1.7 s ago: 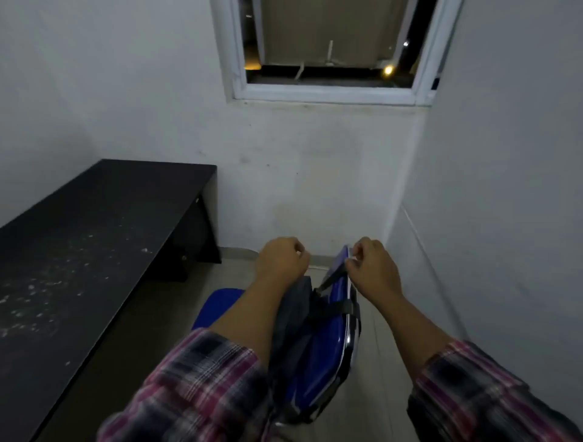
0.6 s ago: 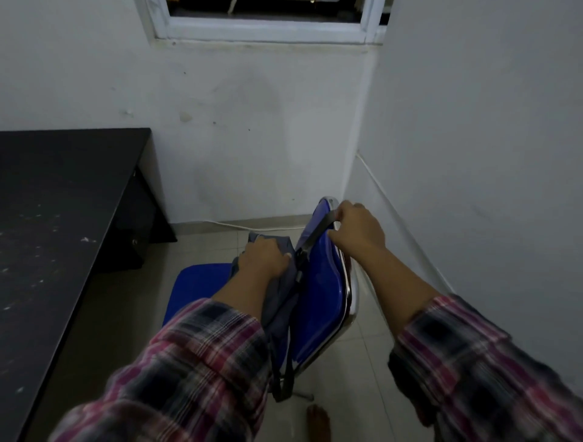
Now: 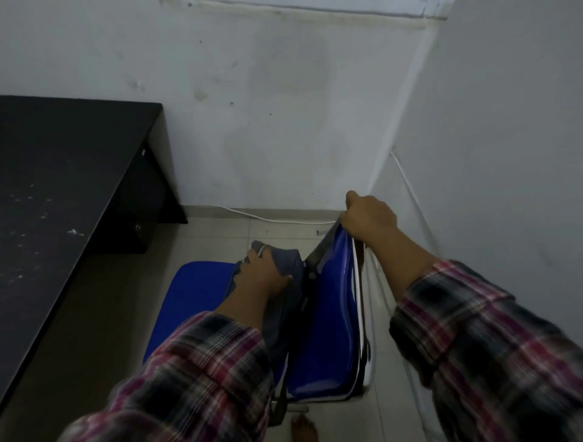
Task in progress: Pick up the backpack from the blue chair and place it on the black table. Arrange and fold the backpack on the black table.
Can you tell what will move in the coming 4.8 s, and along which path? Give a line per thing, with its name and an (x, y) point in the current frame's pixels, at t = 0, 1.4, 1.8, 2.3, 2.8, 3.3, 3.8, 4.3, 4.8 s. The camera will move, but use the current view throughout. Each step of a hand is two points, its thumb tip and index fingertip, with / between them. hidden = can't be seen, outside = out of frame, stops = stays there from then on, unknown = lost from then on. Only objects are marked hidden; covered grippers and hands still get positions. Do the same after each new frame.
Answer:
dark gray backpack: (281, 305) (193, 296) (99, 217) outside outside outside (18, 146) (39, 124) (58, 119)
left hand: (293, 278)/(266, 251) (187, 242)/(186, 264) (112, 255)/(138, 275) (5, 188)/(72, 197) (11, 188)/(9, 190) outside outside (16, 140)/(1, 164) (64, 162)/(31, 130)
right hand: (350, 213)/(352, 212) (223, 226)/(211, 226) (105, 103)/(84, 98) outside (15, 50)/outside (58, 134)/(69, 154) (50, 154)/(91, 144) (95, 124)/(121, 100) (77, 167)/(77, 139)

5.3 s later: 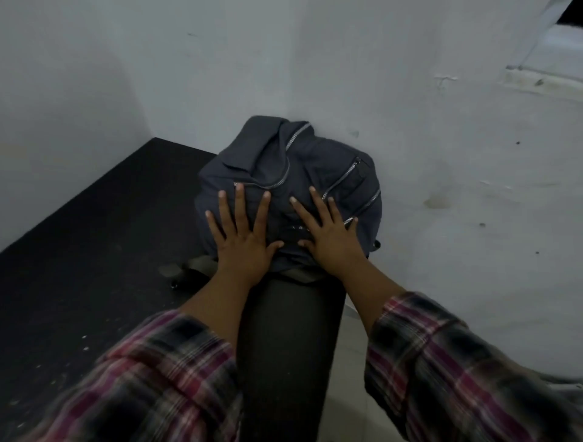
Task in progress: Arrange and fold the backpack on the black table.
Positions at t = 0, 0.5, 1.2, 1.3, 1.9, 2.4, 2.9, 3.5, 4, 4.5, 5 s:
dark gray backpack: (290, 191) (292, 193) (288, 196) (285, 196) (280, 192) (272, 183) (267, 143) (264, 156) (275, 185) (285, 186) (284, 189)
left hand: (285, 239)/(261, 190) (284, 238)/(262, 190) (272, 278)/(256, 211) (251, 273)/(247, 215) (272, 276)/(261, 212) (311, 233)/(312, 223) (248, 138)/(252, 142) (268, 153)/(272, 159) (290, 276)/(292, 229) (273, 260)/(271, 226) (280, 266)/(271, 224)
right hand: (298, 241)/(294, 199) (363, 242)/(391, 217) (297, 280)/(352, 231) (304, 281)/(351, 231) (342, 266)/(349, 238) (348, 260)/(355, 232) (284, 198)/(290, 191) (261, 252)/(264, 241) (323, 233)/(354, 208) (307, 243)/(301, 210) (331, 265)/(335, 230)

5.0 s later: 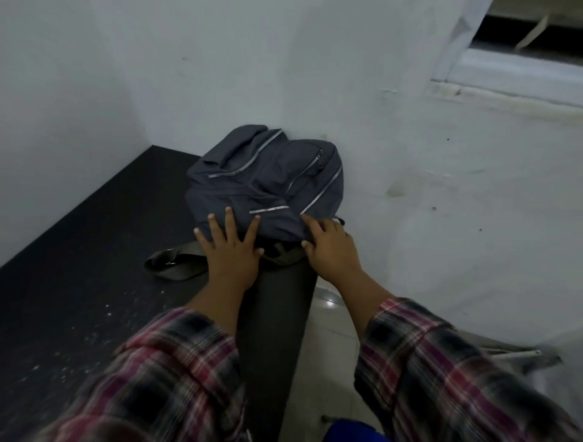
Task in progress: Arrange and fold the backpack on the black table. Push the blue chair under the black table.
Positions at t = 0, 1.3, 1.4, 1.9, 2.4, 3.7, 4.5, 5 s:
blue chair with chrome frame: (353, 433) (353, 433) (353, 433) hidden hidden outside hidden outside

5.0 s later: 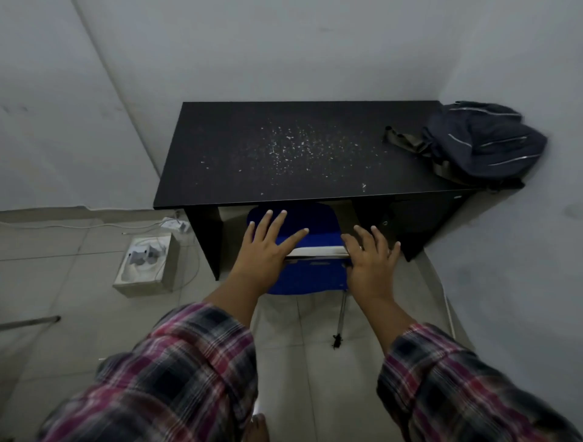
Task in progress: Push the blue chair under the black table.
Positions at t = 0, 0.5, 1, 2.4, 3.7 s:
blue chair with chrome frame: (305, 255) (304, 229) (316, 223) (327, 219) (315, 216)
left hand: (292, 256)/(304, 224) (287, 203)/(294, 173) (322, 185)/(296, 198) (292, 194)/(296, 190) (285, 191)/(286, 184)
right hand: (352, 269)/(347, 241) (340, 215)/(334, 181) (336, 177)/(344, 185) (368, 190)/(363, 182) (361, 187)/(355, 178)

